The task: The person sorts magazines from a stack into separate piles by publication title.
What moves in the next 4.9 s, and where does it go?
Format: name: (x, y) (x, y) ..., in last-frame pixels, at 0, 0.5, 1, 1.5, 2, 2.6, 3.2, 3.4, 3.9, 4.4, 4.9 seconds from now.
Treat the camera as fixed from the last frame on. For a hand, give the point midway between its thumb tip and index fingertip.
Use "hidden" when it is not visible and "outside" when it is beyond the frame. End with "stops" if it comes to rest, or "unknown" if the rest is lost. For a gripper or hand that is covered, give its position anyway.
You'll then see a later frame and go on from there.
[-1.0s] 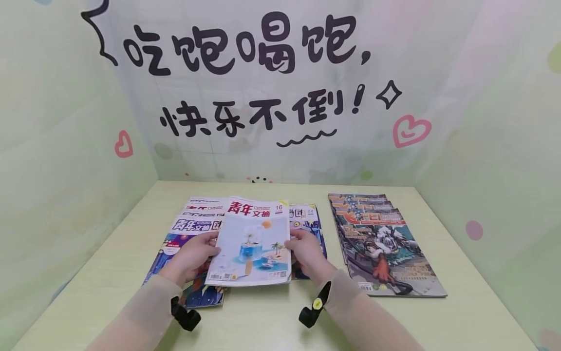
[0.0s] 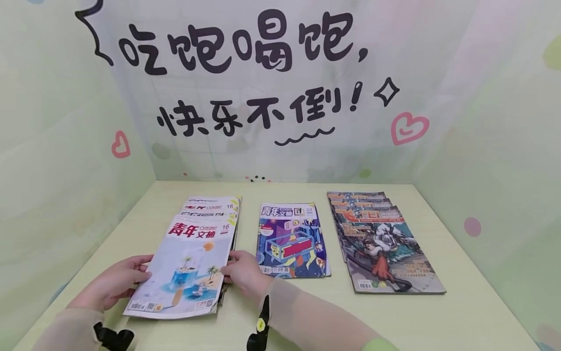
left hand: (146, 263) (162, 251) (230, 236) (257, 227) (256, 230) stops
right hand: (214, 260) (221, 258) (268, 238) (301, 228) (310, 230) stops

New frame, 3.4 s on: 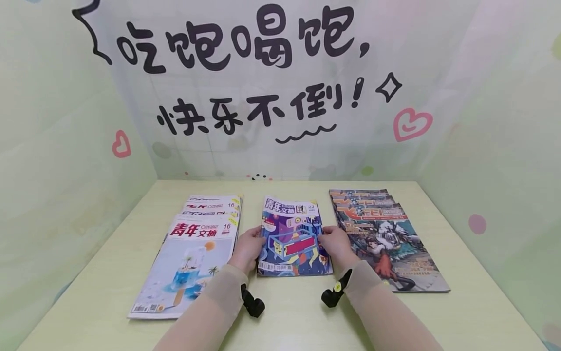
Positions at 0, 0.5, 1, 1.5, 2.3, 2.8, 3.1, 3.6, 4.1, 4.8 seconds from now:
purple illustrated magazine: (293, 236) (293, 233) (293, 233) (295, 233) (293, 234) (293, 235) (291, 235) (282, 236) (236, 250) (184, 269)
left hand: (255, 231) (255, 232) (254, 232) (256, 232) (253, 233) (253, 233) (252, 232) (240, 230) (193, 244) (142, 263)
right hand: (310, 232) (311, 231) (313, 230) (313, 231) (314, 232) (314, 232) (313, 232) (306, 234) (265, 243) (218, 258)

